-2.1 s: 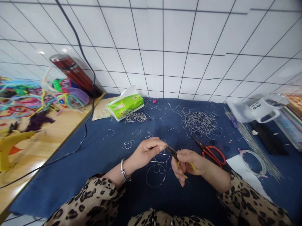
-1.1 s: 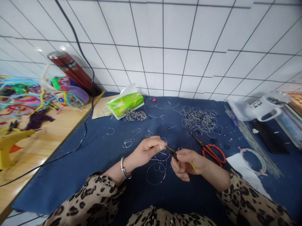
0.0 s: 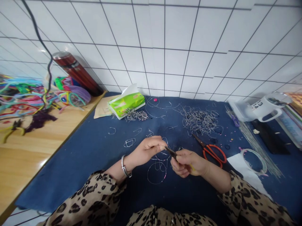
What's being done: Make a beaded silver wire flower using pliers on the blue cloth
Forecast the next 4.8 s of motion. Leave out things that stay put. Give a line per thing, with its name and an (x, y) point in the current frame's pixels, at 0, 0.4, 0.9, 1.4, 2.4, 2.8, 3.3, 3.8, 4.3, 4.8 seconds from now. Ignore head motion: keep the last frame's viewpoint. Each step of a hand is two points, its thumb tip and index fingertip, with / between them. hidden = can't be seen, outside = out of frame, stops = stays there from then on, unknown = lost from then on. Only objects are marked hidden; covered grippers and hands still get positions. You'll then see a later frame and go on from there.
yellow-handled pliers: (173, 153) (173, 149) (174, 149) (175, 147) (173, 151) (179, 146) (177, 153) (182, 145) (181, 142) (184, 142)
looped silver wire piece: (162, 155) (163, 152) (164, 152) (164, 150) (162, 152) (164, 157) (165, 164) (164, 154) (165, 151) (166, 152)
left hand: (164, 147)/(167, 150) (165, 144)/(167, 147) (165, 143)/(166, 147) (166, 143)/(168, 142) (162, 141)/(165, 140) (164, 151)/(170, 148) (168, 153)/(169, 154) (161, 141)/(162, 141) (166, 140)/(167, 140) (167, 148)/(169, 147)
right hand: (177, 158)/(180, 167) (174, 155)/(177, 161) (173, 153)/(181, 157) (174, 150)/(181, 155) (172, 156)/(178, 159) (176, 152)/(176, 152) (174, 159)/(175, 159) (178, 151)/(178, 150) (181, 145)/(182, 142) (183, 145)/(183, 140)

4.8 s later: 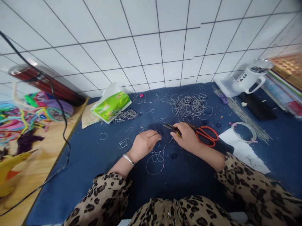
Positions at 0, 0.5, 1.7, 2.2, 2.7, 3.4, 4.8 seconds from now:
yellow-handled pliers: (174, 129) (175, 130) (159, 146) (158, 144) (158, 143) (158, 143) (164, 136)
looped silver wire piece: (159, 143) (159, 144) (151, 148) (144, 148) (143, 145) (134, 146) (149, 147)
left hand: (159, 139)/(161, 138) (159, 145)/(161, 143) (150, 133)/(153, 133) (145, 132)/(147, 131) (139, 127)/(141, 128) (127, 125)/(132, 127) (144, 134)/(146, 137)
right hand: (173, 133)/(173, 128) (173, 133)/(173, 128) (161, 147)/(162, 146) (161, 146)/(160, 143) (159, 146)/(159, 143) (160, 147)/(159, 142) (161, 142)/(163, 141)

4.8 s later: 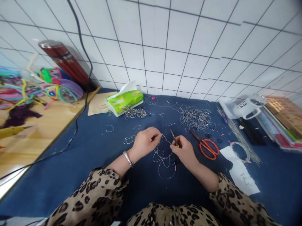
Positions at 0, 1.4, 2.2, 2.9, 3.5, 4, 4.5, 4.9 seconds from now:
yellow-handled pliers: (176, 141) (174, 147) (173, 144) (173, 145) stops
looped silver wire piece: (163, 148) (164, 149) (165, 150) (165, 152) (165, 153) stops
left hand: (160, 134)/(160, 138) (164, 136)/(165, 136) (166, 139)/(167, 137) (166, 141)/(167, 140) (166, 141)/(167, 141) stops

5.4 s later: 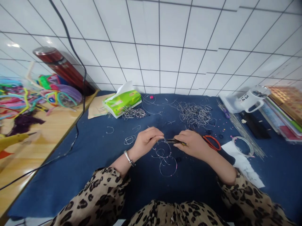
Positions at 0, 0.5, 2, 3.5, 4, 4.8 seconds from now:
looped silver wire piece: (162, 148) (162, 148) (163, 149) (163, 140) (161, 140) (165, 144)
left hand: (162, 137)/(164, 137) (163, 137)/(164, 136) (164, 141)/(166, 140) (157, 132)/(159, 133) (158, 132)/(159, 130) (162, 136)/(164, 134)
right hand: (176, 145)/(174, 141) (174, 143)/(176, 142) (174, 144)/(176, 145) (170, 143)/(171, 144) (174, 140)/(172, 136) (177, 141)/(177, 139)

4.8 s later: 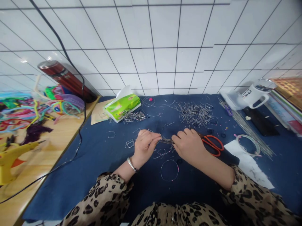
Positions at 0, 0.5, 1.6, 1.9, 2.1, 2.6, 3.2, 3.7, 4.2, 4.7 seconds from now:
left hand: (160, 139)/(161, 137) (158, 137)/(159, 136) (160, 141)/(162, 139) (161, 142)/(163, 141) (162, 143)/(164, 141) (159, 136)/(158, 127) (162, 142)/(162, 140) (159, 139)/(160, 138) (159, 139)/(160, 140) (158, 141)/(159, 141)
right hand: (176, 142)/(176, 140) (174, 146)/(176, 146) (179, 141)/(180, 143) (180, 142)/(180, 144) (177, 145)/(179, 145) (175, 144)/(179, 144) (172, 142)/(175, 145) (169, 142)/(170, 144) (172, 140)/(171, 140) (173, 140)/(172, 138)

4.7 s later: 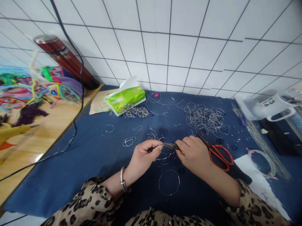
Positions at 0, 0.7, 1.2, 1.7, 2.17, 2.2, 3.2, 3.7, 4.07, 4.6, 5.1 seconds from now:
yellow-handled pliers: (174, 146) (173, 147) (174, 147) (174, 147) (175, 148) (175, 148) (175, 148) (176, 147) (185, 142) (179, 147) (186, 145)
right hand: (179, 147)/(177, 144) (178, 148)/(177, 146) (181, 148)/(179, 143) (180, 149)/(181, 148) (176, 150)/(179, 152) (175, 150)/(178, 152) (177, 149)/(178, 150) (180, 146)/(180, 146) (181, 144)/(182, 145) (177, 150)/(179, 153) (181, 148)/(180, 147)

